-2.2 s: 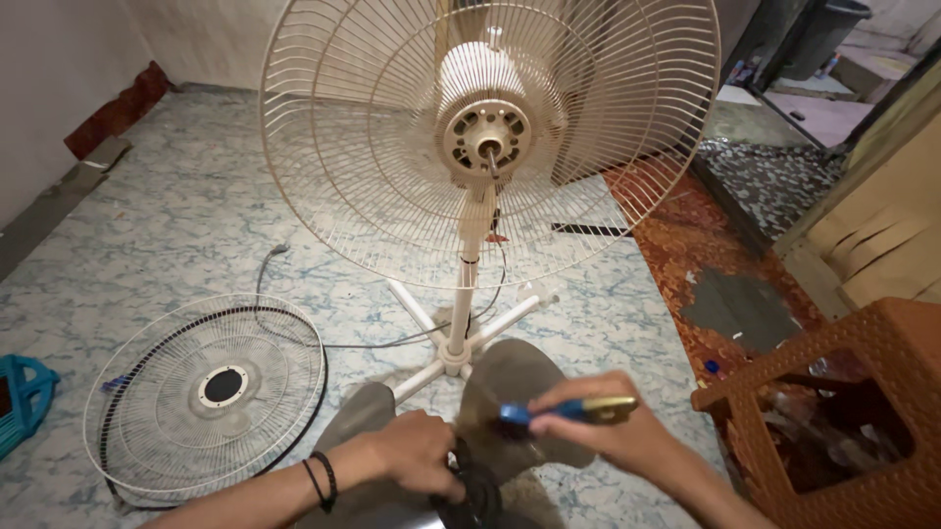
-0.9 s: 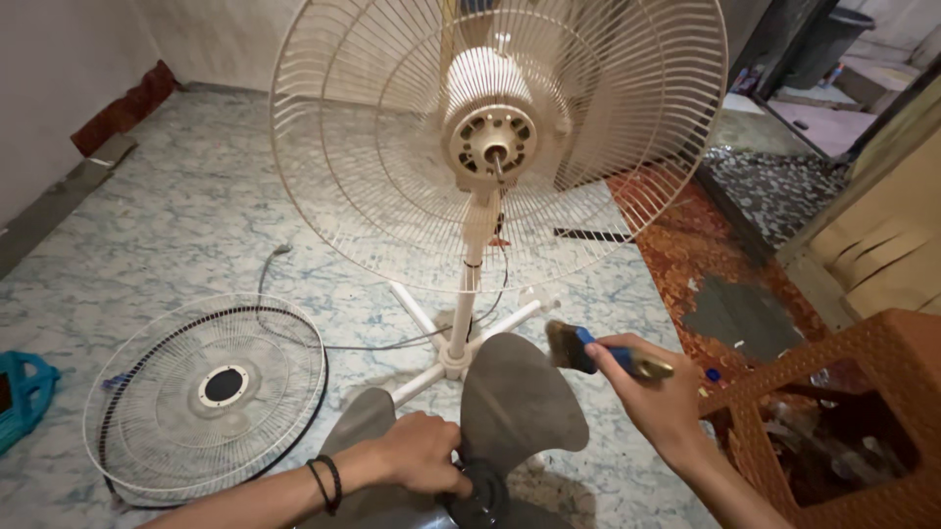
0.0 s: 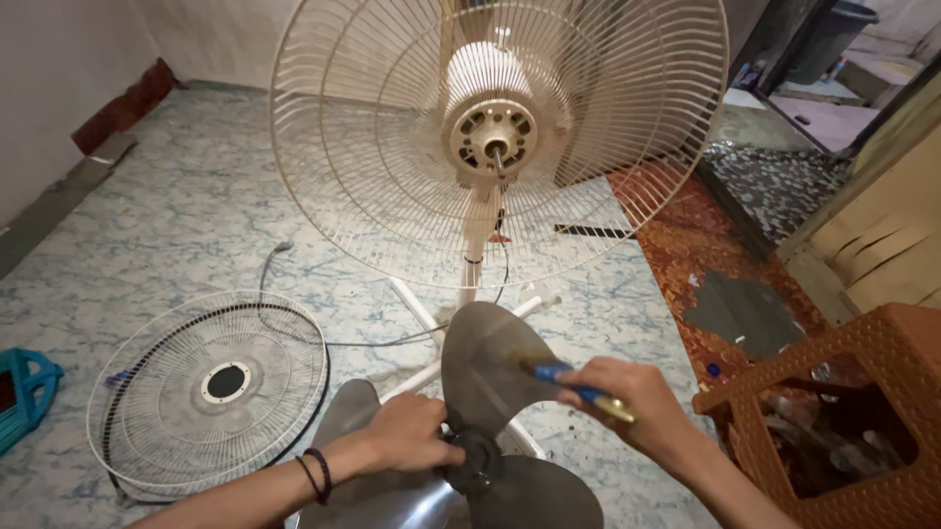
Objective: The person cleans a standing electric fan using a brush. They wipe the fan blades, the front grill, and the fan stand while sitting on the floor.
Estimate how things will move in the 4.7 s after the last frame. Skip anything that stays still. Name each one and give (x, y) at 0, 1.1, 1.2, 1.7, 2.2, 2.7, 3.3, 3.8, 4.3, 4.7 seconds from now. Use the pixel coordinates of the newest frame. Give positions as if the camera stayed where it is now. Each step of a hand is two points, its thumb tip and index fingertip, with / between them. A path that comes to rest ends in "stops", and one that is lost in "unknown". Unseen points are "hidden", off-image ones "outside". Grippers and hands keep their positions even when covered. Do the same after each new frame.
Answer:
grey three-blade fan propeller: (470, 458) (470, 441) (470, 440) (471, 438) (469, 436) (471, 441) (473, 452) (472, 455) (471, 456) (468, 464)
blue and gold paintbrush: (573, 385) (614, 349) (599, 354) (585, 374) (568, 372) (557, 390) (532, 419) (541, 408) (547, 389) (557, 380)
right hand: (561, 402)/(557, 383) (606, 351)/(605, 339) (595, 362)/(592, 347) (570, 382)/(571, 364) (559, 380)/(552, 367) (548, 400)/(537, 385) (526, 432)/(523, 421) (529, 422)/(525, 413) (532, 408)/(533, 386) (538, 384)/(540, 376)

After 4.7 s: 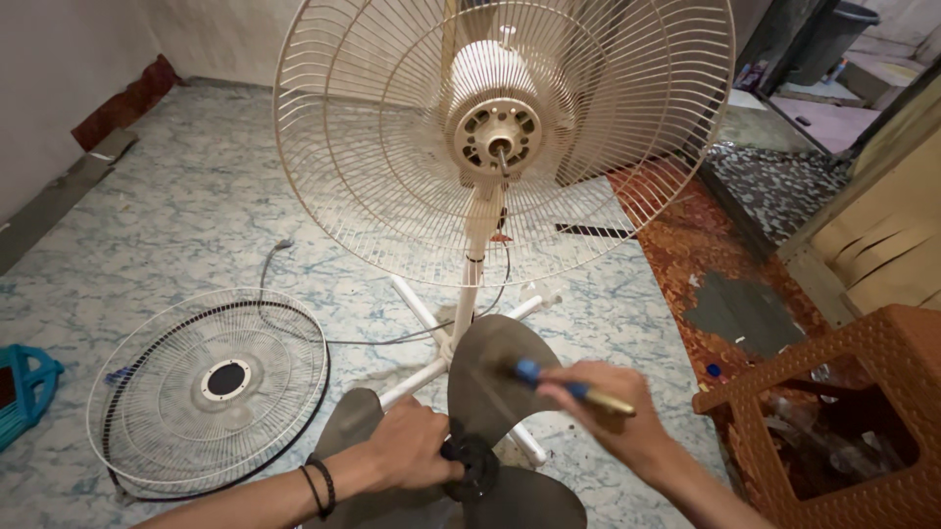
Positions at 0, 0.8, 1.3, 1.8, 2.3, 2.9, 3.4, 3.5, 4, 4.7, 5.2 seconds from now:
grey three-blade fan propeller: (469, 467) (469, 474) (468, 474) (466, 475) (462, 473) (459, 470) (450, 439) (450, 429) (445, 382) (486, 395) (488, 413)
blue and gold paintbrush: (560, 385) (566, 369) (578, 349) (571, 356) (536, 396) (545, 392) (620, 361) (616, 370) (618, 401) (553, 422) (543, 418)
left hand: (457, 472)/(433, 453) (459, 480)/(432, 456) (457, 482)/(427, 457) (460, 484)/(430, 457) (452, 480)/(424, 458) (448, 480)/(422, 455) (435, 456)/(429, 426) (428, 453)/(429, 418) (406, 389)/(428, 368) (463, 405)/(465, 398) (472, 420)/(479, 413)
right hand: (541, 388)/(543, 380) (548, 375)/(549, 368) (569, 355)/(568, 344) (559, 359)/(555, 351) (522, 402)/(518, 389) (534, 401)/(530, 386) (611, 353)/(609, 354) (609, 358)/(607, 361) (600, 367)/(609, 390) (513, 414)/(543, 427) (519, 425)/(539, 434)

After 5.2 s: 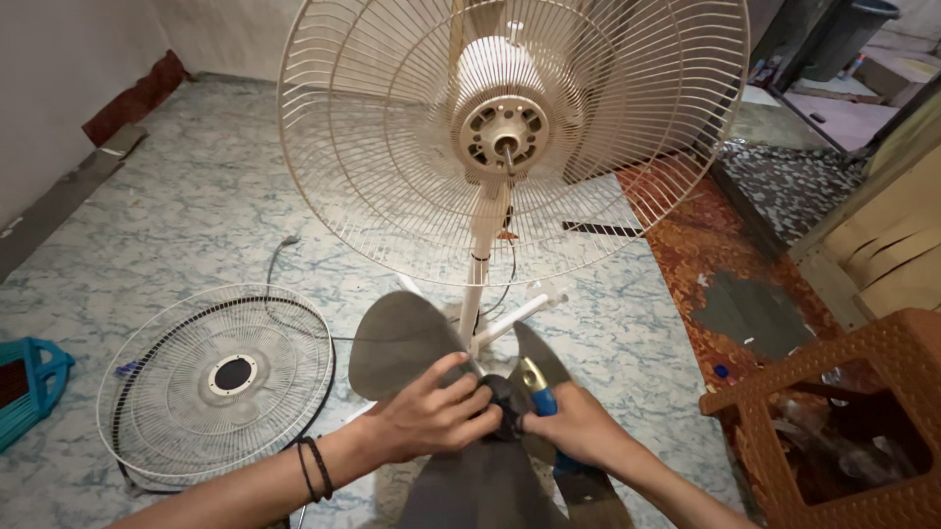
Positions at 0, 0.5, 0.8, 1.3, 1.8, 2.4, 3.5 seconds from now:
grey three-blade fan propeller: (496, 408) (472, 397) (461, 380) (460, 351) (457, 344) (460, 356) (469, 365)
blue and gold paintbrush: (550, 414) (633, 393) (658, 367) (602, 359) (628, 330) (597, 367) (579, 366)
left hand: (480, 416)/(487, 408) (460, 424)/(468, 381) (454, 388)/(406, 401) (454, 360)/(423, 389) (454, 359)/(440, 366) (456, 371)/(437, 381) (465, 375)/(430, 403)
right hand: (527, 421)/(546, 431) (606, 338)/(602, 365) (676, 322)/(646, 332) (604, 354)/(593, 347) (623, 334)/(623, 318) (577, 368)/(570, 357) (562, 370)/(562, 356)

